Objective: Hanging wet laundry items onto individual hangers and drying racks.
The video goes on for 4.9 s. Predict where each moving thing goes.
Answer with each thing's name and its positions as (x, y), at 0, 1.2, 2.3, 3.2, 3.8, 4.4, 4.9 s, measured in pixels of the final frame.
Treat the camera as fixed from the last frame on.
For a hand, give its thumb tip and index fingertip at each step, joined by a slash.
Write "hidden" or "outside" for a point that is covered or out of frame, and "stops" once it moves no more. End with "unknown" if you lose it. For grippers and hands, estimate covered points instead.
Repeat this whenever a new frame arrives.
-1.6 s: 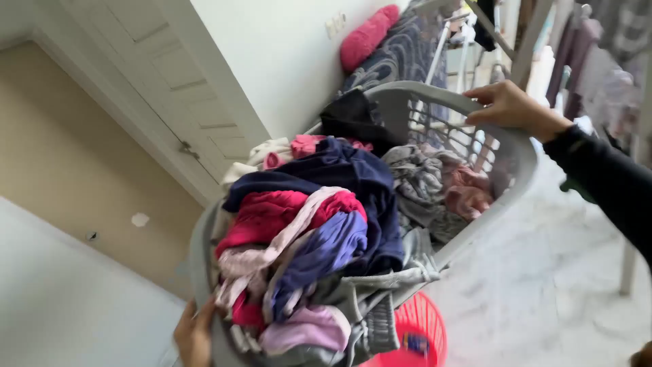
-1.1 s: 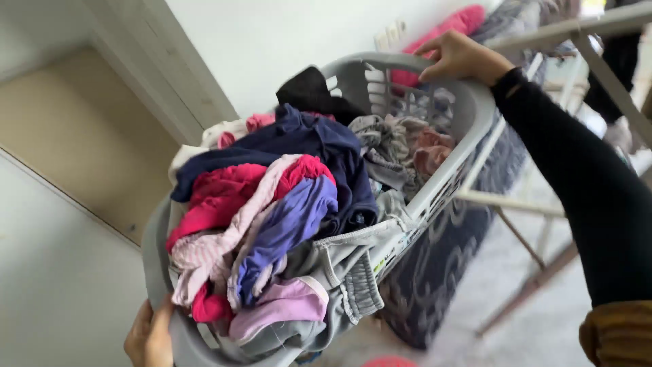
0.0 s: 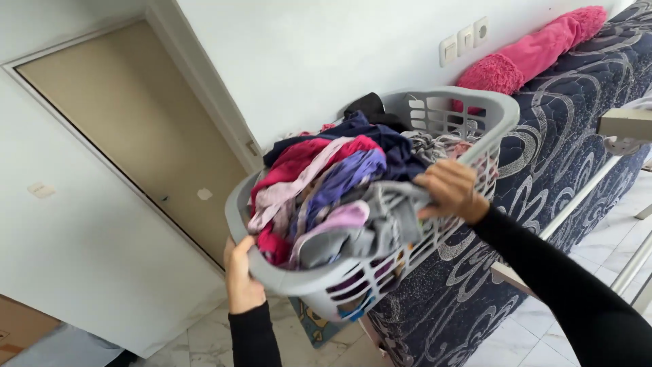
grey laundry basket full of clothes: (367, 209) (406, 169) (422, 150) stops
left hand: (248, 240)/(249, 231) (391, 194)/(371, 168) (380, 220)/(363, 191) outside outside outside outside
right hand: (414, 215)/(420, 177) (456, 179)/(468, 150) outside outside outside outside unknown

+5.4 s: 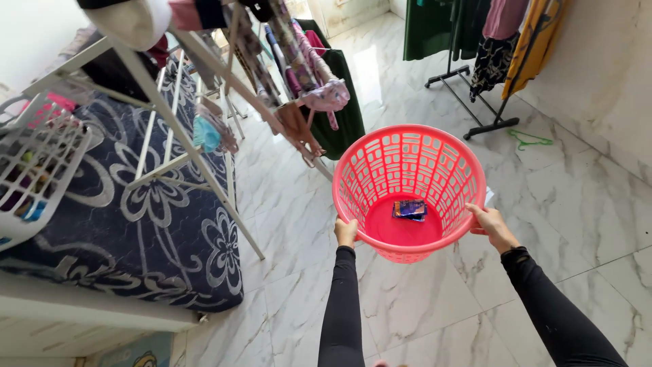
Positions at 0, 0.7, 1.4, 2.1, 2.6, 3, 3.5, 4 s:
round pink plastic basket: (409, 194) (450, 133) (419, 148) (398, 166) (396, 171) stops
left hand: (354, 220)/(348, 212) (410, 158)/(403, 159) (414, 164)/(405, 170) (414, 178)/(408, 187) (402, 170)/(403, 181) (383, 137)/(387, 145) (367, 118)/(366, 123) (360, 86)/(357, 91)
right hand: (467, 205)/(467, 214) (487, 142)/(496, 142) (448, 147)/(449, 150) (424, 172)/(426, 171) (442, 160)/(447, 160) (482, 97)/(477, 101) (539, 62)/(535, 61) (470, 27)/(464, 28)

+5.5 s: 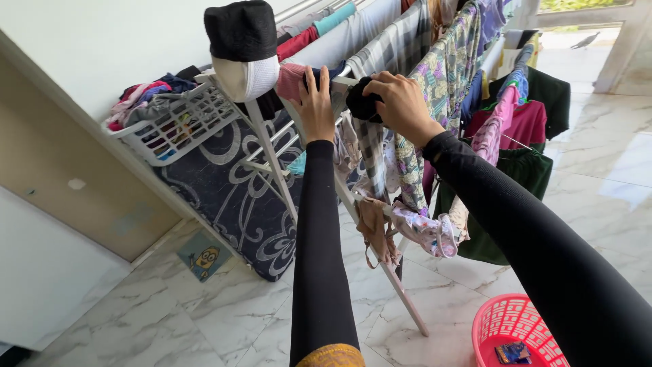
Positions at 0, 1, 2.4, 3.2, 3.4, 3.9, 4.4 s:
small black cloth: (365, 100) (380, 41) (410, 35) (571, 251) (577, 272) hidden hidden
pink and navy cloth: (304, 82) (357, 35) hidden hidden hidden hidden hidden
black and white caps: (244, 51) (244, 51) (358, 41) (572, 270) (579, 290) (534, 362) (534, 362)
green and purple floral garment: (438, 87) (438, 87) (438, 87) (438, 87) (438, 87) (484, 96) (553, 95)
left hand: (320, 95)/(321, 65) (308, 83)/(270, 36) outside (509, 154)/(522, 136) (488, 121)/(502, 107) (430, 69)/(428, 71) (617, 65)/(624, 61)
right hand: (379, 105)/(365, 90) (392, 34)/(389, 21) outside (571, 252)/(612, 242) (574, 267)/(619, 249) (542, 202)/(565, 181) (533, 121)/(564, 91)

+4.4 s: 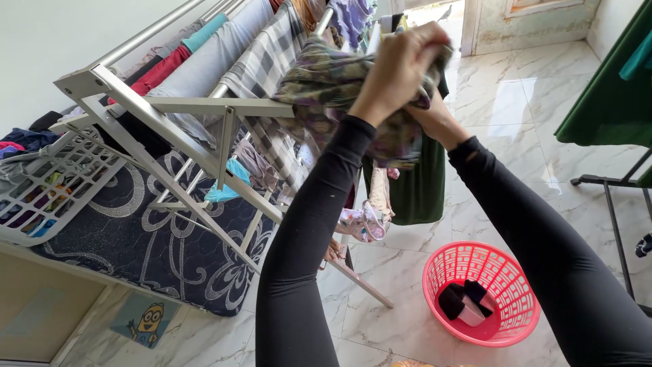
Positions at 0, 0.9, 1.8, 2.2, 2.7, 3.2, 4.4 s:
green and purple floral garment: (346, 97) (497, 210) (445, 302) stops
lilac printed underwear: (362, 222) (362, 222) (353, 229) (354, 219) (425, 194) (499, 237) (441, 308)
beige underwear: (380, 192) (380, 192) (380, 192) (380, 192) (387, 214) (489, 266) (471, 302)
pink patterned garment: (382, 145) (382, 145) (382, 145) (382, 145) (382, 145) (382, 145) (396, 183)
left hand: (433, 42)/(438, 38) (500, 190)/(493, 169) (346, 234)/(352, 210) (345, 203)/(343, 199) (379, 169)/(380, 163) (379, 190)/(380, 163) (331, 180)/(334, 167)
right hand: (396, 101)/(414, 69) (492, 198)/(520, 174) (370, 210)/(374, 185) (367, 201)/(363, 195) (439, 179)/(429, 167) (498, 218)/(484, 199) (408, 150)/(399, 146)

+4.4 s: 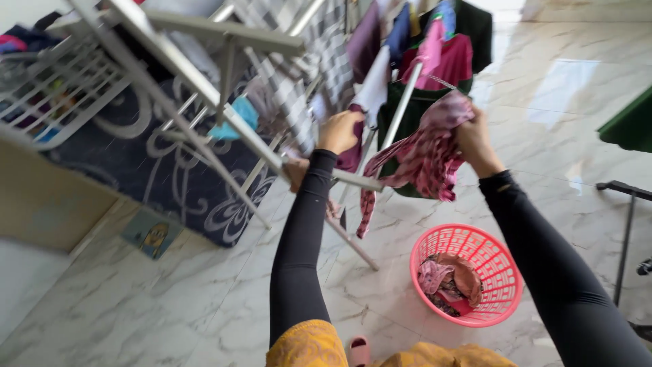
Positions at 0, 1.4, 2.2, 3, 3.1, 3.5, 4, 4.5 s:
pink patterned garment: (428, 148) (414, 148) (431, 178) (567, 242) (561, 243) (469, 282) stops
brown bra: (296, 173) (468, 126) (510, 211) (545, 231) (547, 230) (471, 284) (471, 284) hidden
maroon underwear: (351, 143) (351, 143) (400, 115) (511, 191) (512, 193) (439, 251) stops
grey checked garment: (301, 66) (301, 66) (301, 66) (301, 66) (301, 66) (301, 66) (301, 66) outside
left hand: (359, 132)/(365, 119) (350, 135)/(341, 118) (388, 93)/(390, 90) (510, 160)/(511, 159) (515, 166)/(512, 164) (466, 155)/(450, 134) (327, 55)/(280, 61) (363, 63)/(365, 63)
right hand: (451, 114)/(442, 108) (490, 91)/(500, 105) (518, 181)/(523, 175) (557, 210)/(559, 188) (555, 209)/(559, 186) (524, 180)/(535, 159) (432, 115)/(441, 91) (352, 65)/(364, 5)

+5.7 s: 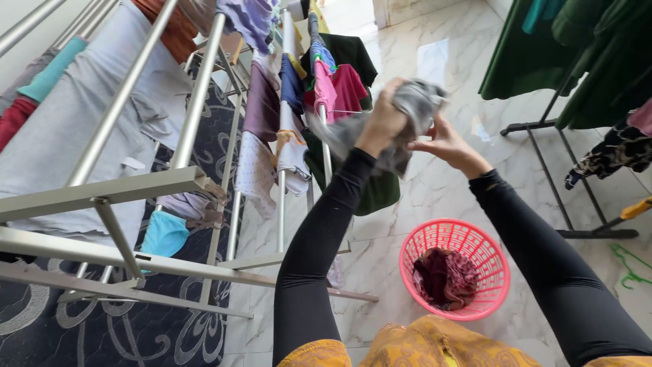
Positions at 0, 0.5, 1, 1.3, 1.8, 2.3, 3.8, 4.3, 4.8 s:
grey checked garment: (397, 122) (504, 165) (457, 273) stops
pale grey underwear: (292, 153) (292, 153) (292, 153) (291, 135) (313, 148) (388, 95) (515, 252) stops
left hand: (408, 99)/(411, 83) (337, 147)/(322, 121) (291, 169)/(288, 152) (290, 153)/(290, 152) (338, 102)/(340, 94) (292, 27)/(280, 14) (463, 155)/(455, 143) (512, 174)/(495, 161) (491, 145)/(472, 137)
right hand: (414, 142)/(423, 102) (497, 141)/(496, 123) (468, 185)/(476, 161) (419, 165)/(420, 145) (333, 134)/(338, 115) (400, 65)/(400, 65) (485, 191)/(496, 169) (578, 196)/(578, 170) (595, 161)/(588, 135)

